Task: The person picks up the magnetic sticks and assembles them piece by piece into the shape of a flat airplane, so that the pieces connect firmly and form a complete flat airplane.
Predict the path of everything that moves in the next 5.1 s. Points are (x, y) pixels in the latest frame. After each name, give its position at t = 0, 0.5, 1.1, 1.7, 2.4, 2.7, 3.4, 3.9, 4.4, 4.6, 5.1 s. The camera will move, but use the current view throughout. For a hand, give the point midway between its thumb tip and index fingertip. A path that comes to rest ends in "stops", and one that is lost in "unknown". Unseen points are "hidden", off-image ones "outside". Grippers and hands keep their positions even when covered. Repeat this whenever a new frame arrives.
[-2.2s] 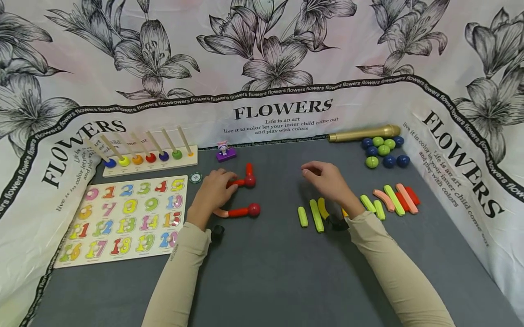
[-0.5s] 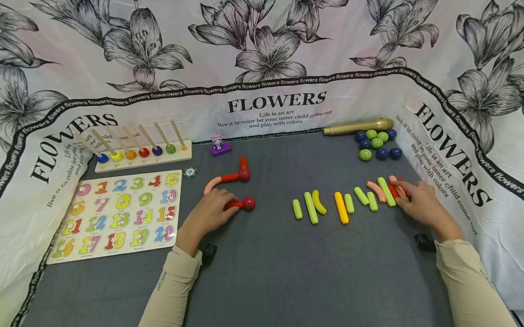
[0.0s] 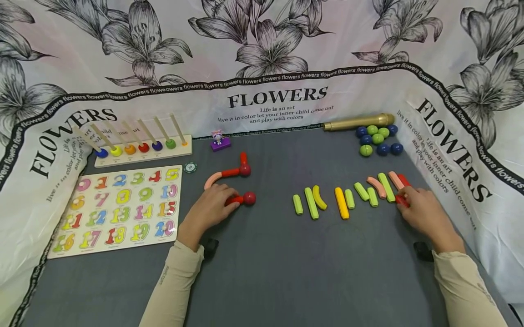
short red stick: (401, 200) (343, 191) (271, 211) (251, 216) stops
left hand: (244, 201) (245, 200) (244, 200) (244, 200) (244, 201) (245, 200) (244, 157) (247, 163) (247, 161) stops
right hand: (398, 199) (345, 194) (275, 207) (257, 212) (256, 212) (258, 211) (314, 169) (357, 148) (370, 137) (368, 136) (365, 139)

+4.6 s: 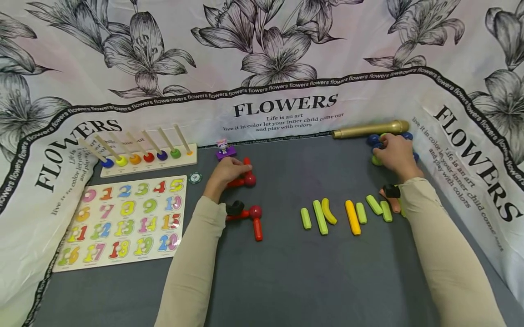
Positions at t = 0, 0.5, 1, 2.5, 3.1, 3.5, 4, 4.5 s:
blue ball: (377, 147) (373, 148) (328, 147) (245, 153) stops
curved yellow stick: (327, 212) (327, 212) (327, 212) (327, 212) (327, 212) (327, 212) (326, 212) (329, 194)
right hand: (380, 144) (377, 147) (332, 146) (253, 148) (302, 162) (323, 189) (328, 206) (336, 195)

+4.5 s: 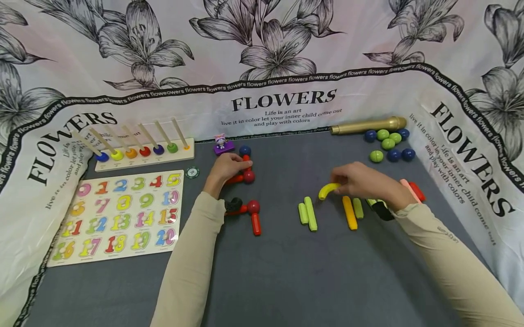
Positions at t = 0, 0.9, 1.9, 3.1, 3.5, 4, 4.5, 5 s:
curved yellow stick: (327, 189) (261, 138) (259, 143) stops
blue ball: (370, 136) (370, 136) (370, 136) hidden hidden (318, 139) (284, 147) (273, 147)
left hand: (252, 163) (252, 164) (253, 165) (258, 145) stops
right hand: (334, 190) (272, 141) (269, 145) (373, 140) (376, 138) (324, 140) (288, 146) (276, 147)

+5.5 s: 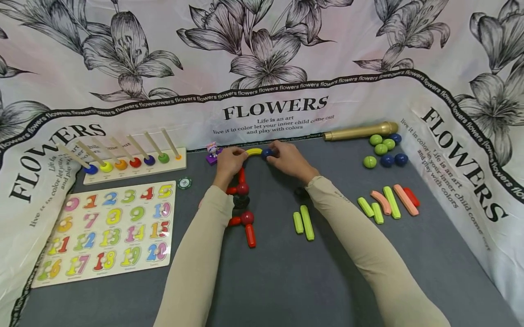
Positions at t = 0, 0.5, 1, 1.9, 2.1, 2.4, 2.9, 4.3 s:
long green stick: (307, 223) (307, 223) (307, 221) (274, 176) (271, 172) stops
green ball: (369, 162) (369, 162) (369, 162) (369, 162) (369, 162) (369, 162) (369, 162) (321, 175)
left hand: (251, 154) (251, 153) (249, 155) (249, 156) (248, 156) (249, 156) (247, 157) (274, 171)
right hand: (272, 153) (298, 181) (312, 219) (279, 176) (275, 172) (276, 170) (285, 167) (326, 174)

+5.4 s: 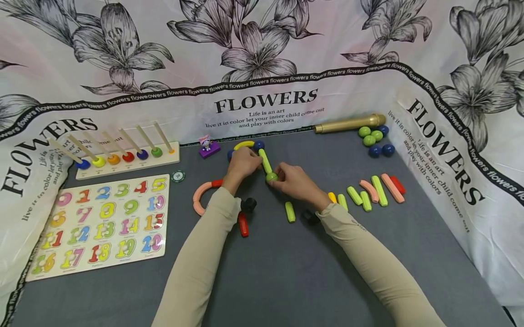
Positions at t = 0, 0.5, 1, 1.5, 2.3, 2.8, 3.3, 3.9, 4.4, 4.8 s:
short green stick: (355, 195) (355, 195) (355, 195) (354, 195) (305, 174) (254, 178) (258, 180) (249, 178) stops
left hand: (265, 162) (247, 165) (241, 177) (241, 178) (244, 178) stops
right hand: (276, 179) (300, 169) (346, 171) (354, 190) (305, 174) (254, 179) (263, 180) (254, 179) (273, 176) (287, 180)

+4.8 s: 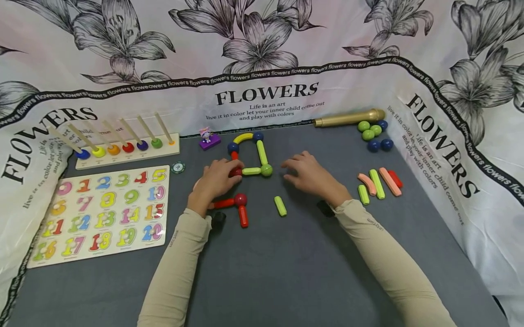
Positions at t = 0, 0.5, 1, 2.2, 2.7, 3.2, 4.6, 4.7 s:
green ball: (368, 134) (368, 134) (368, 134) (363, 138) (328, 149) (285, 185) (243, 233) (243, 233)
left hand: (247, 173) (235, 172) (243, 213) stops
right hand: (286, 173) (301, 189) (305, 192) (367, 137) (330, 150) (288, 187) (256, 225) (264, 218)

